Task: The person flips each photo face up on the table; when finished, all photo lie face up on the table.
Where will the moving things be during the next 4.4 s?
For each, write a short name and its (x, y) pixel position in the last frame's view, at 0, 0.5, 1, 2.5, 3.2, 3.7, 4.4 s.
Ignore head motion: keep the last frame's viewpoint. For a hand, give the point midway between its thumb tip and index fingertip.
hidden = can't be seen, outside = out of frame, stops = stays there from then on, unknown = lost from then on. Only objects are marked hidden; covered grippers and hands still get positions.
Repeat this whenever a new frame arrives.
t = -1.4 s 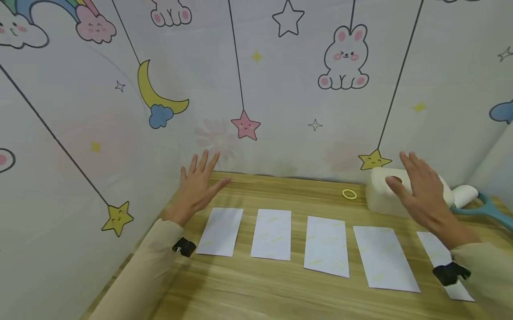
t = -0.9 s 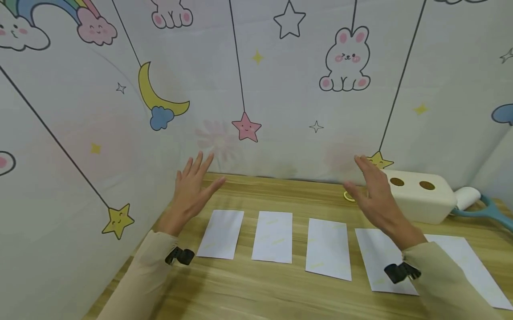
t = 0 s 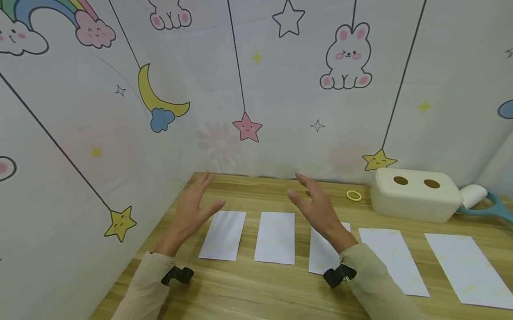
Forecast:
left hand: (215, 187) (218, 201) (217, 220) (221, 240) (220, 240) (220, 239) (222, 236)
right hand: (287, 182) (268, 194) (253, 204) (233, 238) (232, 238) (234, 237) (237, 227)

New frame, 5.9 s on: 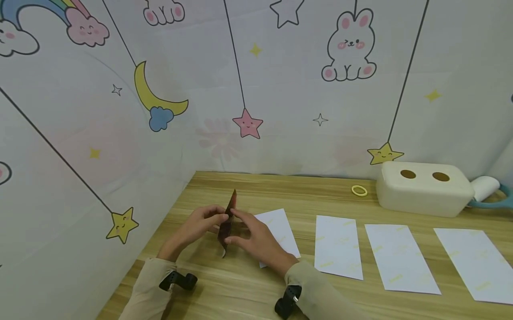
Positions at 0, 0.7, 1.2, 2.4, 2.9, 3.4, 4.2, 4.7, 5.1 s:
red autumn forest photo: (228, 222) (226, 221) (225, 219) (226, 230) (226, 233) stops
left hand: (224, 214) (215, 209) (211, 207) (210, 222) (211, 226) (211, 228) (211, 221) (241, 222) (258, 232)
right hand: (225, 223) (232, 220) (237, 214) (237, 222) (237, 224) (236, 226) (242, 218) (267, 212) (286, 217)

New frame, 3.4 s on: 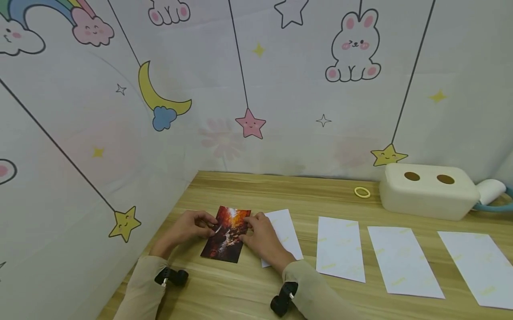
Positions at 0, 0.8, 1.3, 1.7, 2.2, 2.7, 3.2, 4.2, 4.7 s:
left hand: (212, 227) (213, 221) (243, 222) (260, 232) (270, 241) (273, 247) (273, 245) (273, 244) (271, 238)
right hand: (238, 226) (244, 218) (269, 212) (288, 218) (286, 230) (287, 230) (288, 231) (290, 229) (289, 225)

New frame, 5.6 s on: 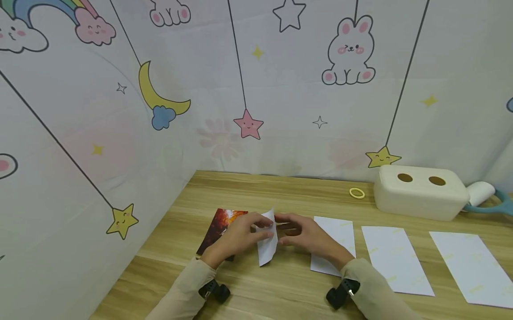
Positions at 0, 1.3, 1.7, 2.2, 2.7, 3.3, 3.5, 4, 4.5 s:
pink sunset photo with silhouettes: (268, 237) (275, 225) (275, 222) (276, 213) (275, 210) (275, 211) (274, 211) (274, 214) (275, 219)
left hand: (268, 227) (266, 211) (261, 212) (257, 209) (253, 208) (252, 204) (253, 206) (252, 208) (254, 213)
right hand: (271, 226) (267, 221) (268, 220) (282, 210) (283, 207) (285, 207) (286, 207) (285, 208) (286, 213)

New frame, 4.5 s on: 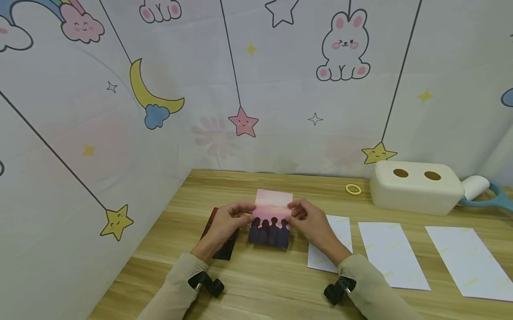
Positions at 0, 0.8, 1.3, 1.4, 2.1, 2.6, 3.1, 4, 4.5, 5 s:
pink sunset photo with silhouettes: (271, 218) (272, 226) (272, 230) stops
left hand: (251, 212) (253, 220) (253, 224) (253, 224) (253, 223) (254, 224) (255, 225) (262, 219) (284, 219) (305, 227)
right hand: (282, 211) (283, 219) (282, 222) (282, 222) (280, 223) (281, 226) (280, 226) (287, 220) (314, 215) (333, 218)

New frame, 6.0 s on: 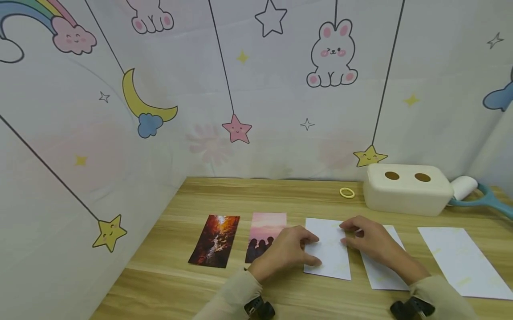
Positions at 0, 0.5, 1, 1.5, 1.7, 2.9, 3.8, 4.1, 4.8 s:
bluish photo with white back: (327, 248) (328, 247) (328, 246) (328, 241) (327, 240) (323, 240) (316, 243) (319, 239) (318, 235)
left hand: (314, 250) (316, 258) (315, 258) (314, 253) (313, 252) (311, 249) (313, 239) (312, 234) (306, 219)
right hand: (334, 232) (334, 235) (334, 235) (336, 236) (337, 236) (334, 230) (316, 233) stops

